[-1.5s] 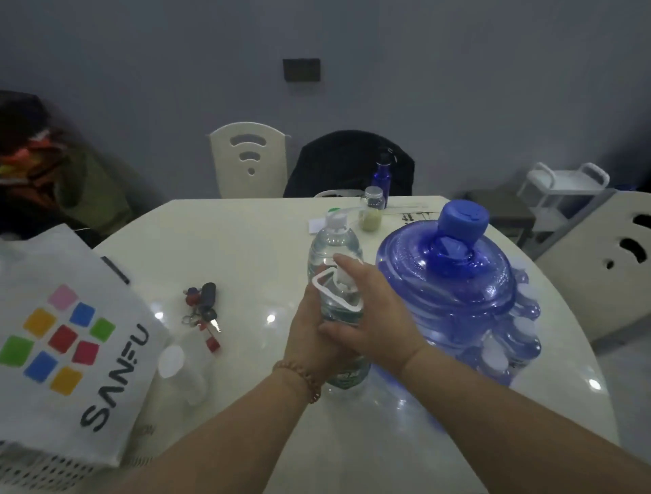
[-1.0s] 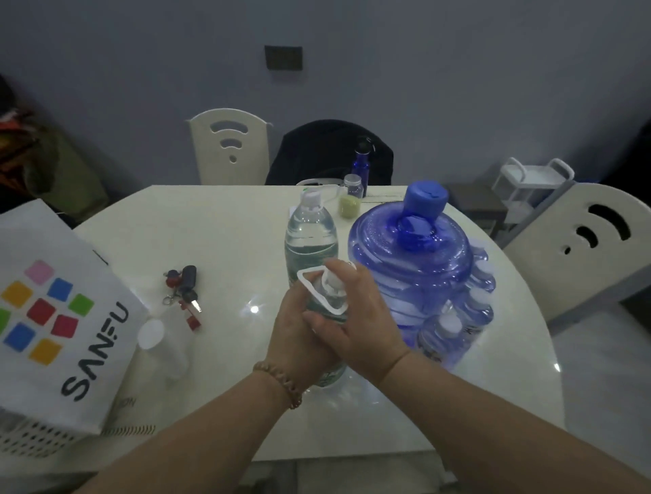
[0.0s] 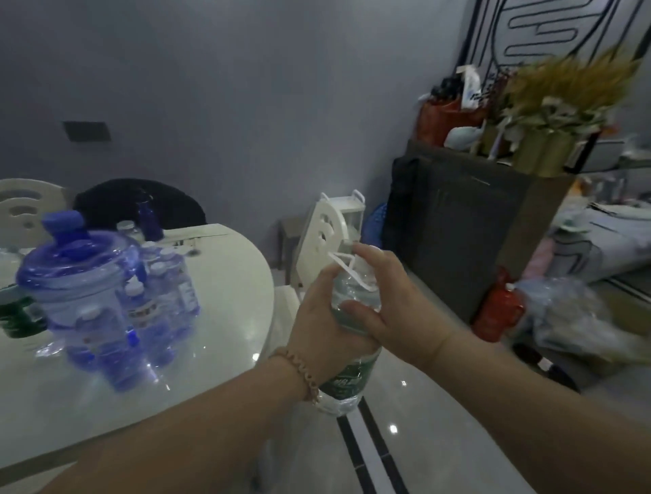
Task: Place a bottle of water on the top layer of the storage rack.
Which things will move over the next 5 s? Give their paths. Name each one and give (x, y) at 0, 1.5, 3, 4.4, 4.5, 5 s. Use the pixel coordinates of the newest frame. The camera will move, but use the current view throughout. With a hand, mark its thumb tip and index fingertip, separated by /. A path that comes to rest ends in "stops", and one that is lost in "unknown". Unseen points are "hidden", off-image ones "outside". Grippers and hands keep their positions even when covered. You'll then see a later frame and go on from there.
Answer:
large green-label water bottle: (351, 336) (379, 204) (340, 214) (336, 212) stops
left hand: (388, 335)/(360, 268) (400, 176)/(396, 167) (350, 190)/(334, 186) (348, 193)/(335, 186) (348, 191)/(335, 183) (349, 176)/(342, 162)
right hand: (340, 303)/(349, 245) (393, 168)/(387, 156) (339, 188)/(338, 185) (344, 192)/(343, 187) (345, 190)/(344, 184) (349, 177)/(348, 165)

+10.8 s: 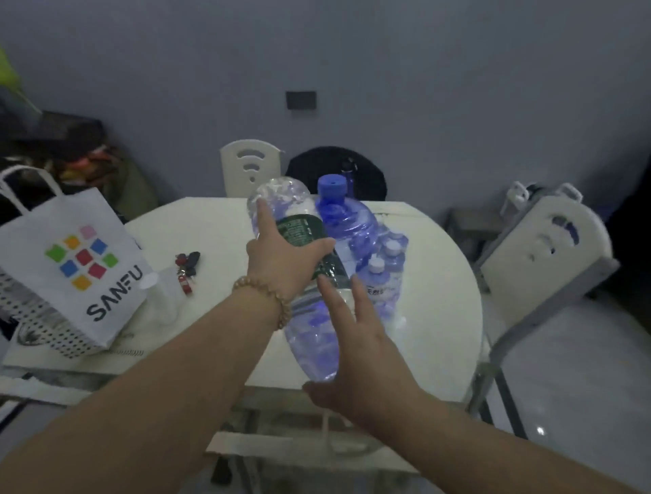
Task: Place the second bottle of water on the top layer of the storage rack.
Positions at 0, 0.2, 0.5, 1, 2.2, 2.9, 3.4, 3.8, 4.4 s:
large green-label water bottle: (308, 275) (461, 289) outside outside (648, 180) (590, 181) (567, 188) (563, 192) (560, 193)
left hand: (334, 240)/(259, 195) (513, 242)/(399, 172) outside outside outside/(636, 153) (598, 179)/(578, 170) (575, 183)/(558, 176) (569, 187)/(553, 181) (557, 196)/(546, 185)
right hand: (299, 388)/(321, 278) (458, 452)/(537, 306) outside outside outside (598, 190)/(606, 172) (571, 194)/(578, 179) (565, 200)/(570, 183) (561, 206)/(563, 189)

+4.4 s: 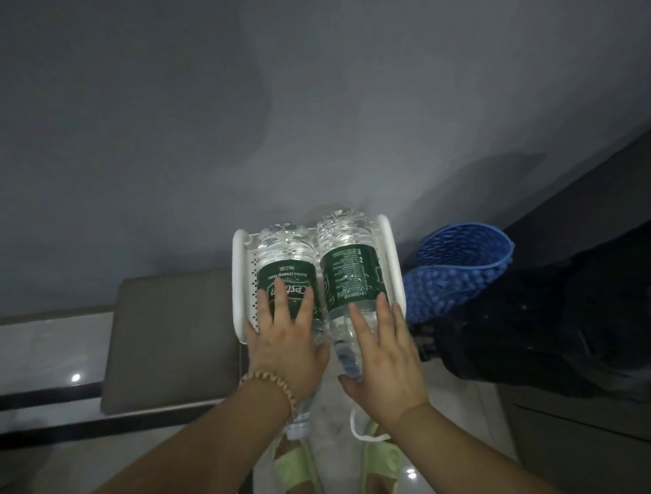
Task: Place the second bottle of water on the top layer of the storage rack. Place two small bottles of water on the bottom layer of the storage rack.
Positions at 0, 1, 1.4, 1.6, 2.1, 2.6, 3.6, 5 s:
left hand: (331, 334)/(307, 279) (308, 434)/(262, 354) unknown
right hand: (337, 377)/(355, 300) (344, 430)/(362, 343) outside unknown

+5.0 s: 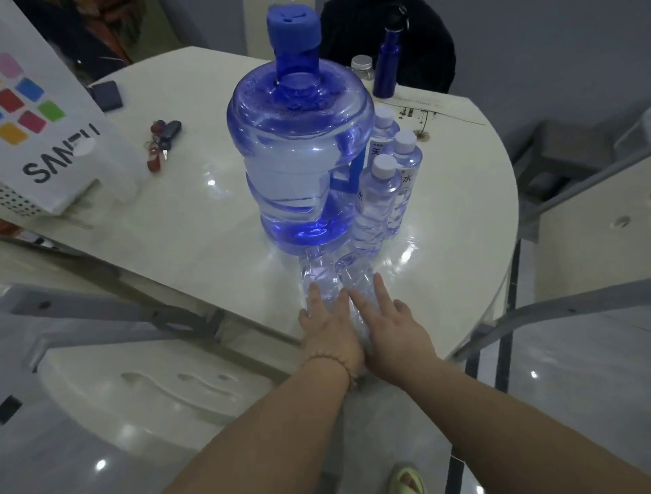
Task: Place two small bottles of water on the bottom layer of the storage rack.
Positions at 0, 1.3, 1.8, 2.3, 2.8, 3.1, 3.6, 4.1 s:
small clear water bottle: (321, 285) outside outside outside outside outside (640, 194) (630, 179)
small clear water bottle: (359, 287) outside outside outside outside outside outside outside
left hand: (353, 335)/(345, 285) outside outside outside outside outside (646, 212)/(647, 192) (641, 184)/(639, 176)
right hand: (362, 343)/(353, 284) outside outside outside outside outside outside (636, 185)/(644, 173)

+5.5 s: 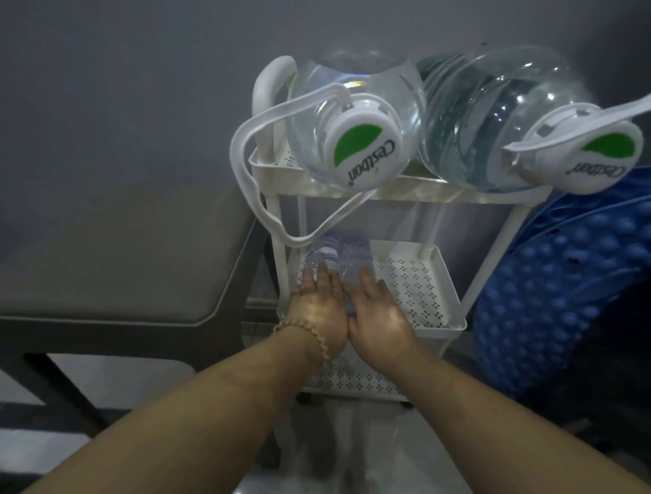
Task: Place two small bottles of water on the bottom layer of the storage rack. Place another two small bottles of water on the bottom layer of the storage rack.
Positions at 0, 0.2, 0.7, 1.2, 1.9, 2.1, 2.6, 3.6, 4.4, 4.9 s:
left hand: (337, 305)/(330, 266) (336, 305)/(329, 266) (334, 324)/(323, 278) unknown
right hand: (346, 327)/(344, 292) (338, 316)/(344, 287) (339, 330)/(344, 285) unknown

